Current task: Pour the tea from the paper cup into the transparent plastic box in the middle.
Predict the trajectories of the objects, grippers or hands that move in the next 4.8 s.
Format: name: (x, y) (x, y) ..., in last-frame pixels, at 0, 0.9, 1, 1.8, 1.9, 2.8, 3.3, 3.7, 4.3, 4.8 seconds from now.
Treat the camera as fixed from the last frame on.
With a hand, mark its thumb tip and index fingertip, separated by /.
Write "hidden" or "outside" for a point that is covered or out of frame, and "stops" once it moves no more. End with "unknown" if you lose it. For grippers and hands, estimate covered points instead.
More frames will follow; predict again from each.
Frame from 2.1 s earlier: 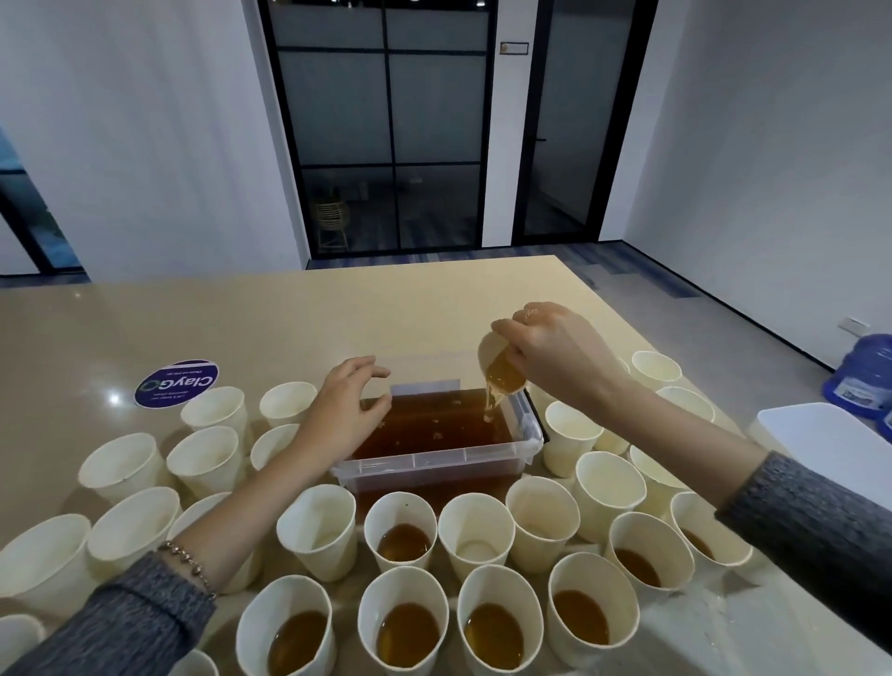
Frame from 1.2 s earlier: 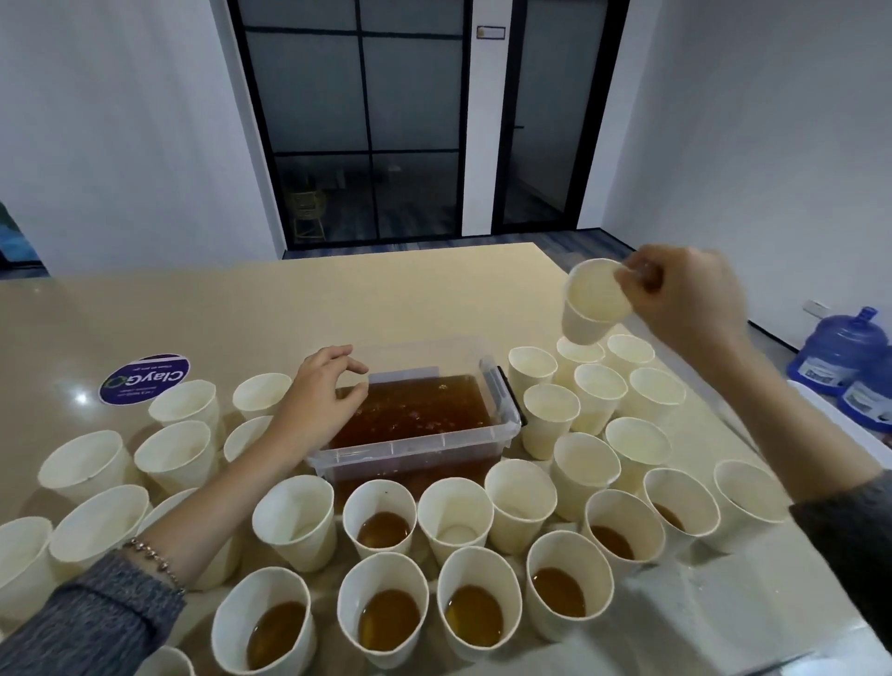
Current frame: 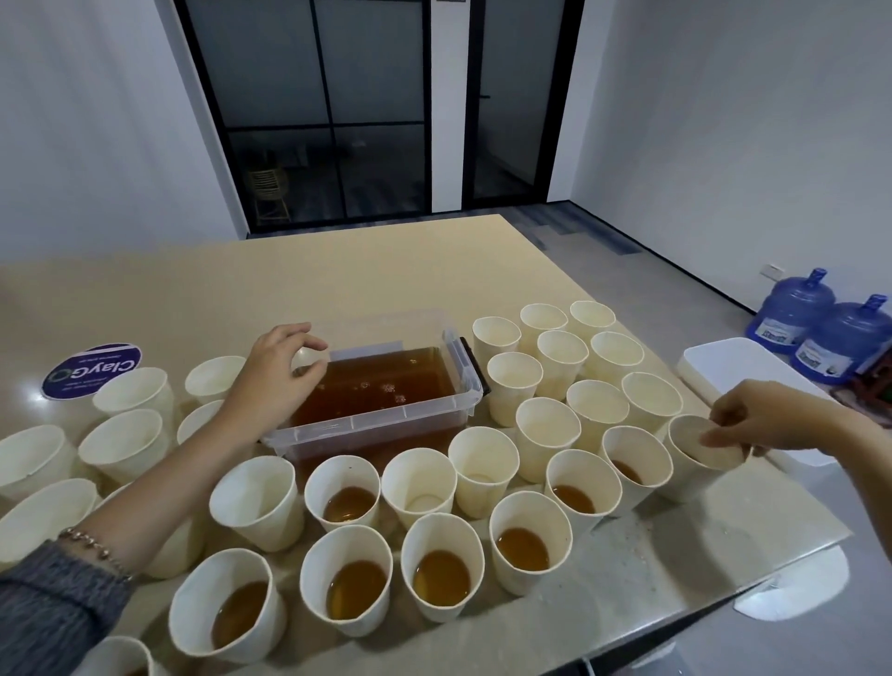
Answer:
white paper cup: (698, 454) (548, 308) (503, 302) (422, 263) (425, 295) (715, 451) (689, 467) stops
white paper cup: (633, 466) (633, 466) (633, 466) (633, 466) (633, 466) (633, 466) (633, 466) (634, 468) (666, 398) (479, 335)
right hand: (704, 439)/(715, 445) (570, 275)/(549, 264) (523, 270)/(506, 257) (433, 313)/(419, 298) (459, 284)/(446, 270) (744, 422)/(744, 436) (689, 403)/(707, 406) (648, 472)/(653, 425) (686, 357)/(667, 344) (478, 293)/(477, 294)

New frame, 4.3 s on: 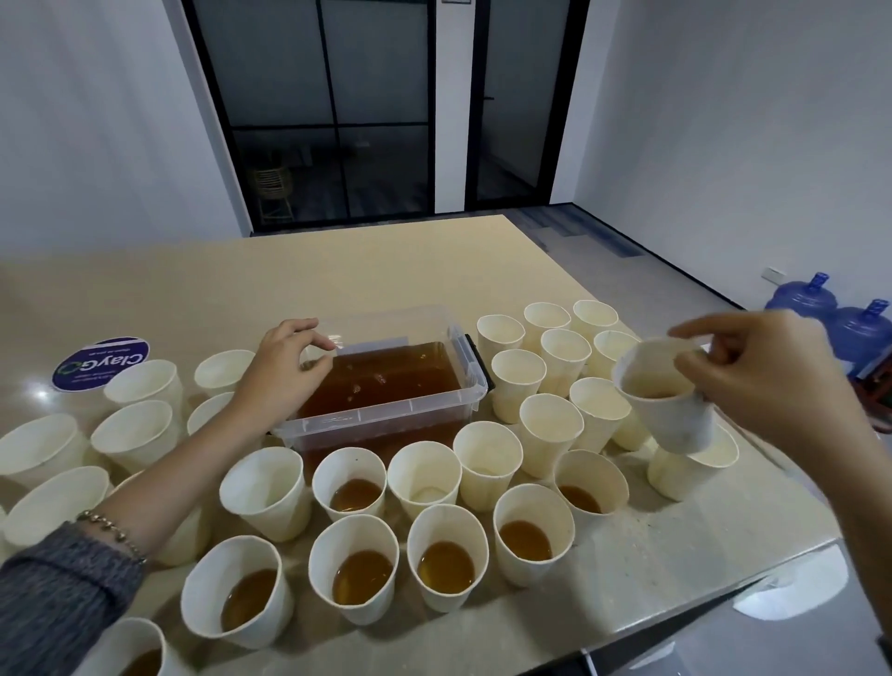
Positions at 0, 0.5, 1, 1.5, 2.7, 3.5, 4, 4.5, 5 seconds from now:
white paper cup: (666, 393) (481, 330) (469, 285) (574, 333) (626, 469) stops
white paper cup: (588, 488) (588, 488) (588, 488) (588, 488) (588, 488) (621, 491) (566, 384) (456, 350) (481, 316)
right hand: (686, 353)/(668, 340) (482, 289)/(482, 291) (424, 308)/(427, 321) (607, 289)/(612, 296) (590, 515)/(589, 458) (604, 524)/(605, 450) (551, 352)/(548, 306) (414, 307)/(428, 327) (467, 270)/(448, 314)

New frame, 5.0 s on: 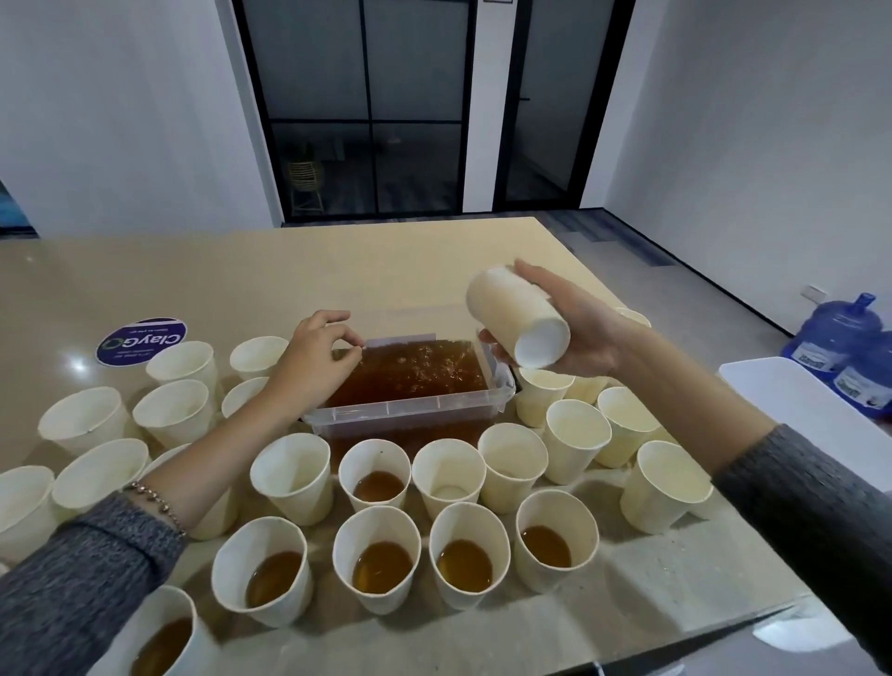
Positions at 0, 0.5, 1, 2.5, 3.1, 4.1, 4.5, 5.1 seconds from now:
white paper cup: (517, 318) (674, 500) (638, 543) (627, 544) stops
white paper cup: (555, 538) (555, 538) (555, 538) (548, 381) (487, 339) (558, 520) (551, 533) (543, 541)
right hand: (507, 271)/(483, 314) (677, 530)/(646, 438) (625, 597)/(602, 499) (556, 324)/(501, 350) (482, 301)/(448, 358) (552, 546)/(549, 456) (548, 588)/(536, 495) (466, 603)/(482, 508)

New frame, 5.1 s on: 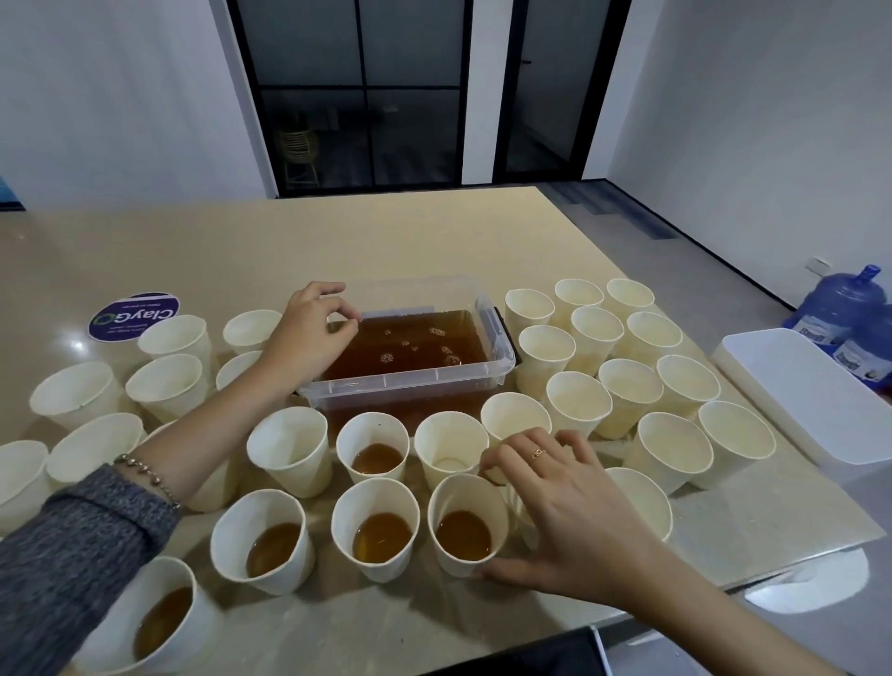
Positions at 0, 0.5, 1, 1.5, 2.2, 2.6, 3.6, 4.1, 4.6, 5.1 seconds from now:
white paper cup: (467, 524) (465, 530) (483, 376) (477, 311) (458, 499) (469, 524) (454, 524) stops
white paper cup: (376, 528) (376, 528) (376, 528) (376, 528) (376, 528) (376, 528) (355, 503) (399, 318) (379, 378) (358, 556)
right hand: (464, 571)/(480, 479) (443, 577)/(465, 498) (471, 313)/(470, 302) (455, 270)/(445, 314) (458, 525)/(497, 487) (468, 564)/(500, 531) (367, 475)/(372, 473) (441, 266)/(430, 296) (425, 315)/(426, 345) (392, 554)/(410, 567)

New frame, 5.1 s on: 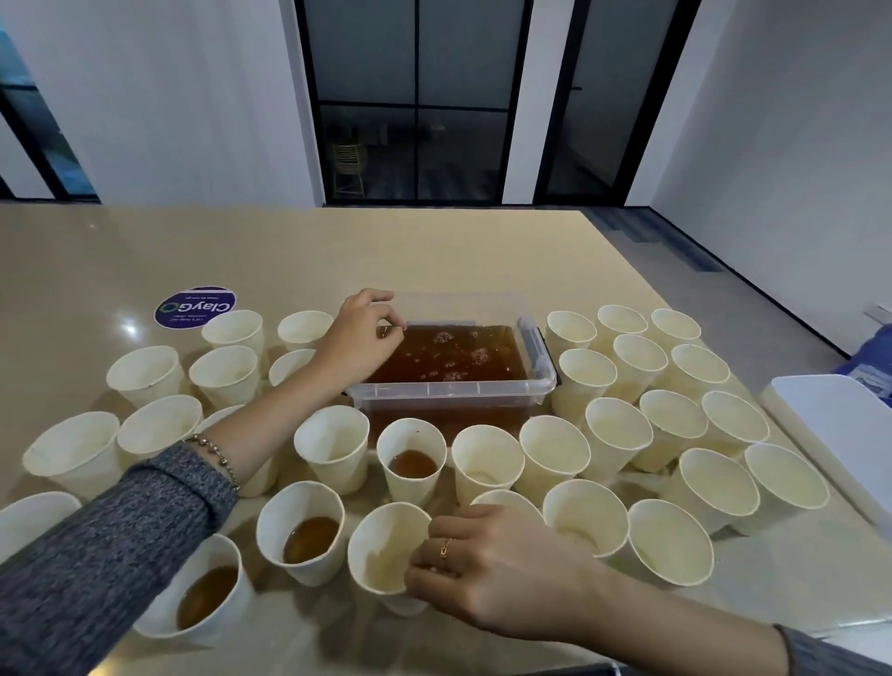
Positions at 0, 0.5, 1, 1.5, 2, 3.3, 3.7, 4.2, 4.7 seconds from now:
white paper cup: (411, 459) (407, 461) (410, 453) (437, 365) (470, 291) (392, 462) stops
left hand: (397, 325)/(404, 328) (397, 326)/(405, 330) (397, 325)/(405, 331) (396, 329)/(404, 332) (397, 325)/(404, 330) (397, 327)/(406, 332) (398, 315)/(405, 315) (348, 388)/(355, 356) (348, 572)/(319, 466)
right hand: (426, 558)/(441, 573) (432, 487)/(419, 470) (419, 444)/(426, 444) (460, 320)/(462, 335) (497, 299)/(491, 306) (418, 448)/(411, 447) (470, 368)/(478, 359) (490, 359)/(498, 316) (492, 361)/(496, 320)

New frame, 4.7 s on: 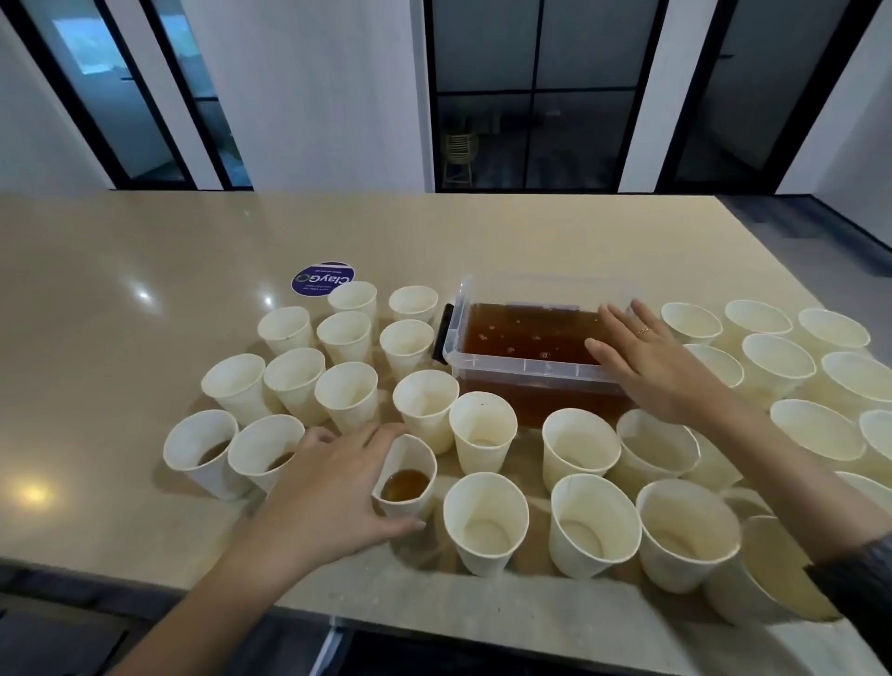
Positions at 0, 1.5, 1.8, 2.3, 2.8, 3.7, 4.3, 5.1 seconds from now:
white paper cup: (404, 478) (481, 301) (494, 312) (489, 298) (427, 352) (410, 478) stops
white paper cup: (320, 503) (320, 503) (320, 503) (320, 503) (320, 503) (320, 503) (319, 516) (357, 381)
left hand: (438, 517)/(418, 420) (506, 260)/(511, 286) (533, 282)/(517, 314) (524, 268)/(508, 280) (448, 363)/(444, 289) (423, 515)/(425, 391) (318, 559)/(344, 486) (356, 386)/(376, 323)
right hand: (595, 343)/(604, 304) (595, 339)/(597, 305) (595, 338)/(597, 307) (596, 339)/(598, 310) (598, 339)/(601, 315) (598, 339)/(593, 320) stops

